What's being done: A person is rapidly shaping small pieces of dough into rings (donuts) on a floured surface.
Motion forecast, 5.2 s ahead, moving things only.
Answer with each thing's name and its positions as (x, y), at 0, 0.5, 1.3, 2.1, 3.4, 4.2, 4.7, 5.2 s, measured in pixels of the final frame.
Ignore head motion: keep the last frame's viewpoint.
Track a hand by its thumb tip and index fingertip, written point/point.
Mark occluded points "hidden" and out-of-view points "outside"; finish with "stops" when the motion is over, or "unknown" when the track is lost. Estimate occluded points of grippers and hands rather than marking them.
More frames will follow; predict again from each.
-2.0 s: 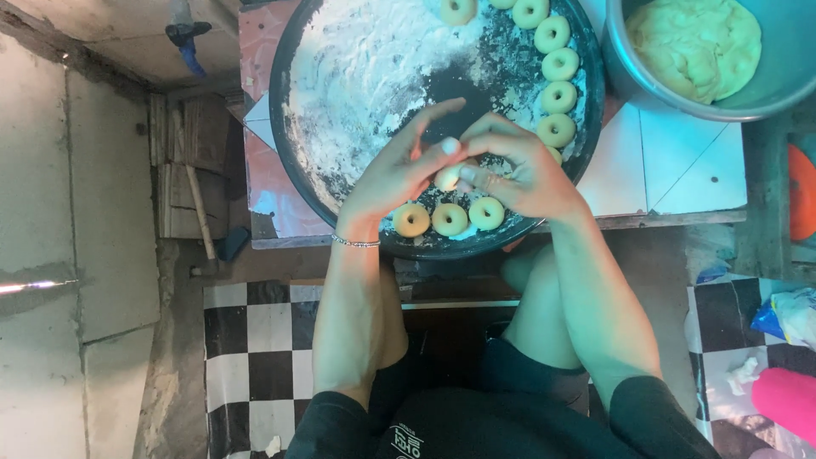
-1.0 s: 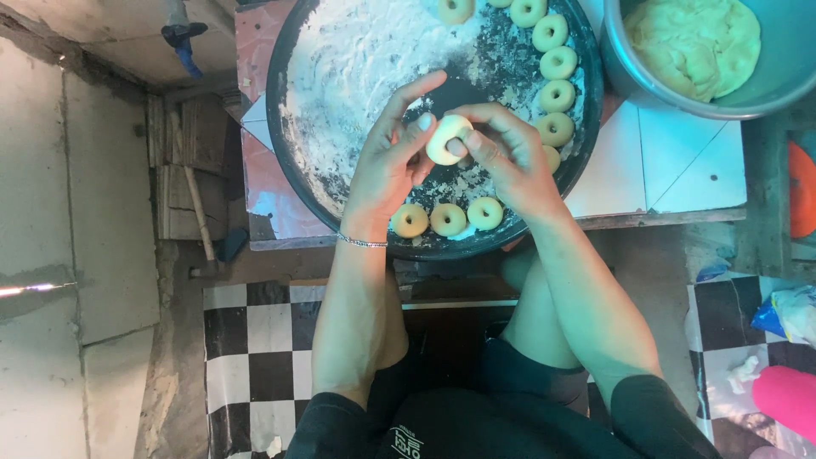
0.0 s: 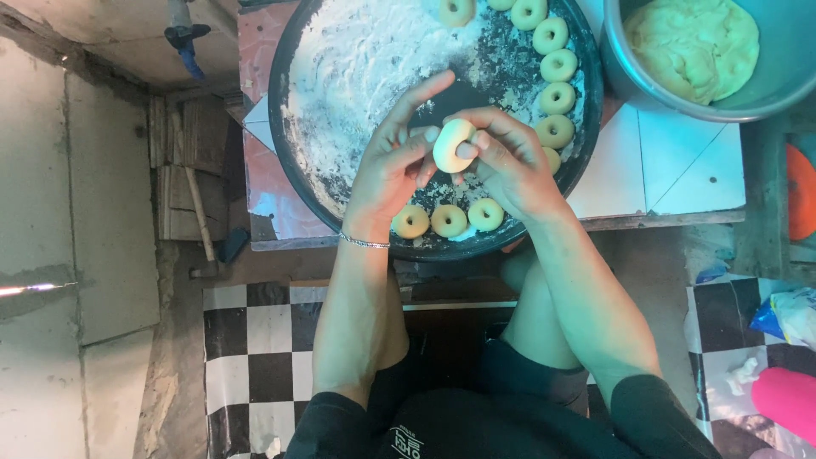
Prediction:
raw dough ring: (454, 145) (440, 168) (445, 143) (470, 127) (483, 34) (480, 27) (484, 22) (484, 22)
left hand: (439, 134)/(449, 79) (430, 136)/(449, 109) (425, 121)/(444, 90) (457, 138)/(455, 89) (461, 132)/(437, 84) (465, 132)/(446, 91) (466, 136)/(451, 102) (465, 141)/(451, 106)
right hand: (478, 139)/(451, 124) (453, 156)/(435, 141) (463, 150)/(454, 129) (491, 120)/(474, 102) (492, 29)/(499, 11) (475, 44)/(488, 33) (490, 20)/(494, 5) (507, 7)/outside

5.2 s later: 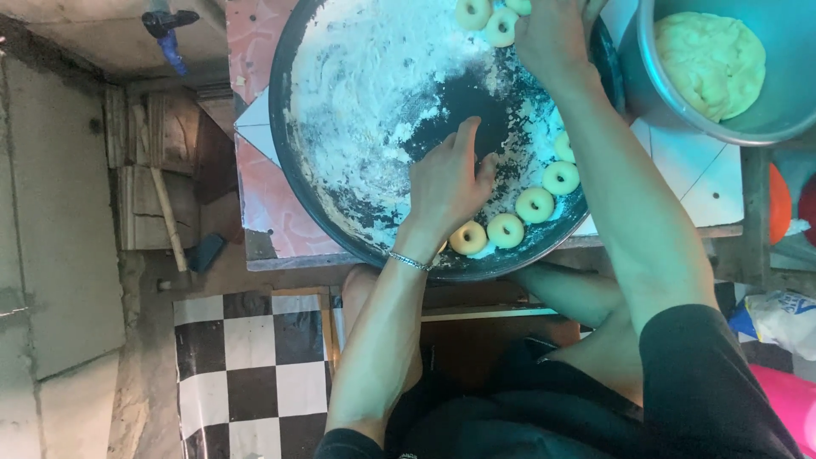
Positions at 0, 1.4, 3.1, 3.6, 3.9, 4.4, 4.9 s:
left hand: (491, 157)/(475, 118) (404, 136)/(390, 113) (423, 151)/(410, 122) (430, 153)/(415, 123) (432, 155)/(417, 124) stops

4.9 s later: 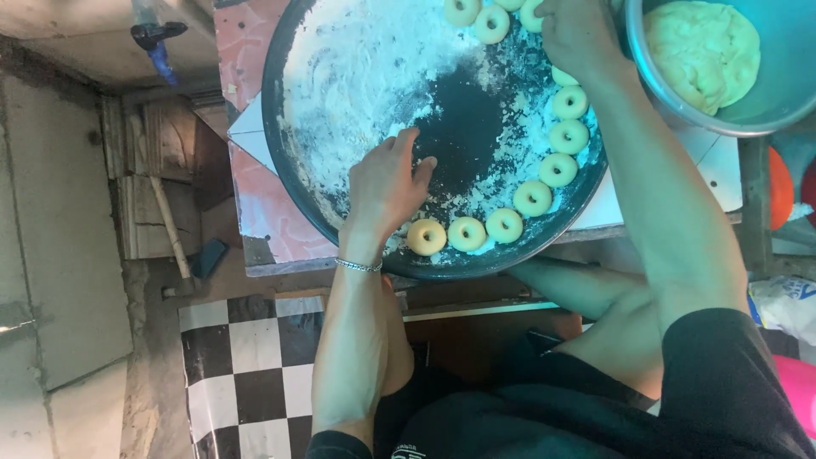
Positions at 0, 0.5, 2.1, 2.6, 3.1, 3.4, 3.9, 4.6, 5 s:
left hand: (432, 159)/(414, 130) (434, 160)/(416, 132) (436, 162)/(420, 135) (436, 169)/(423, 141) (434, 169)/(420, 140) (435, 166)/(423, 140) stops

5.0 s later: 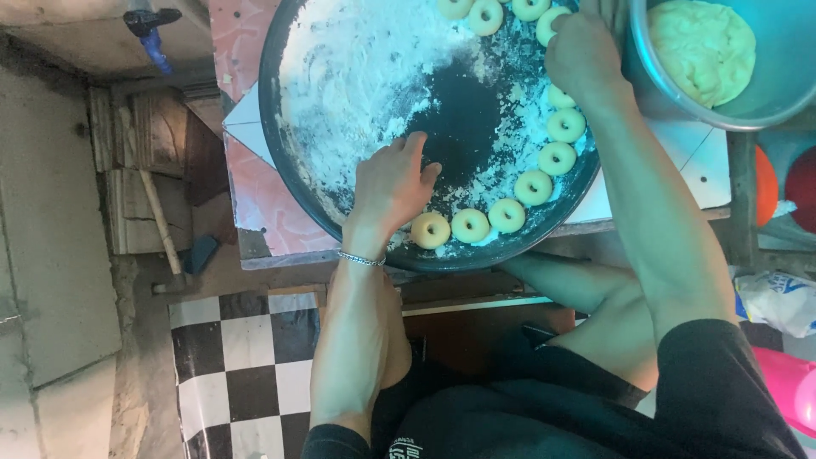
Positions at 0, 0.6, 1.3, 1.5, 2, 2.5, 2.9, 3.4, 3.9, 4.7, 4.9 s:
right hand: (558, 34)/(553, 28) (562, 28)/(554, 21) (567, 26)/(554, 24) (570, 25)/(553, 19) (575, 32)/(556, 23) (564, 20)/(555, 26) (563, 19)/(554, 27) (569, 42)/(550, 26) (567, 29)/(552, 28) (576, 40)/(555, 25) (574, 42)/(552, 25)

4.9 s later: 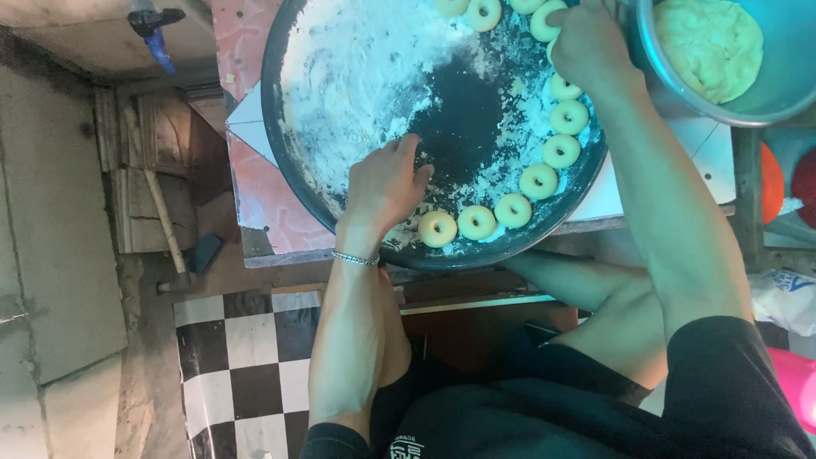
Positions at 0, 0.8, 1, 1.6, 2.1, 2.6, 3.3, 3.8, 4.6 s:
right hand: (571, 34)/(548, 18) (579, 68)/(568, 54) (578, 60)/(563, 47) (578, 51)/(566, 54) (575, 50)/(559, 46) (569, 55)/(557, 52) (573, 58)/(559, 48) (572, 48)/(564, 62) (571, 54)/(561, 41)

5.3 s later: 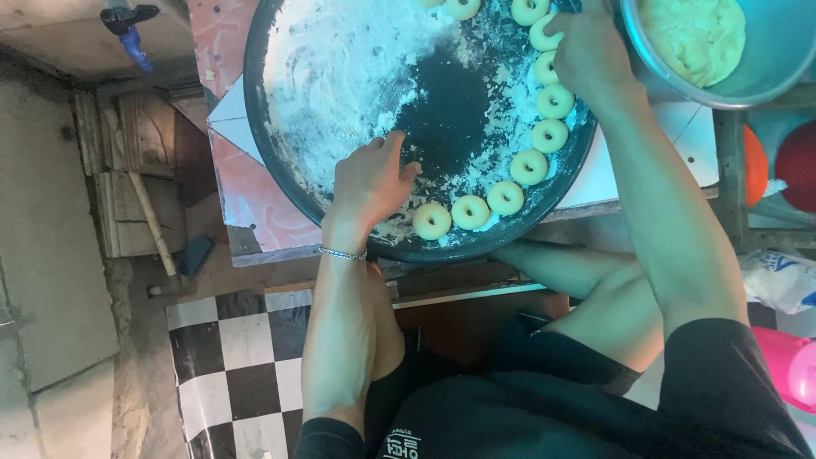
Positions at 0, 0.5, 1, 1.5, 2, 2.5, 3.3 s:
left hand: (416, 163)/(400, 135) (415, 164)/(400, 137) (412, 159)/(393, 127) stops
right hand: (568, 39)/(546, 28) (559, 36)/(547, 26) (571, 77)/(560, 64) (559, 83)/(551, 69) (557, 75)/(549, 71) (563, 74)/(549, 70) (566, 73)/(548, 67)

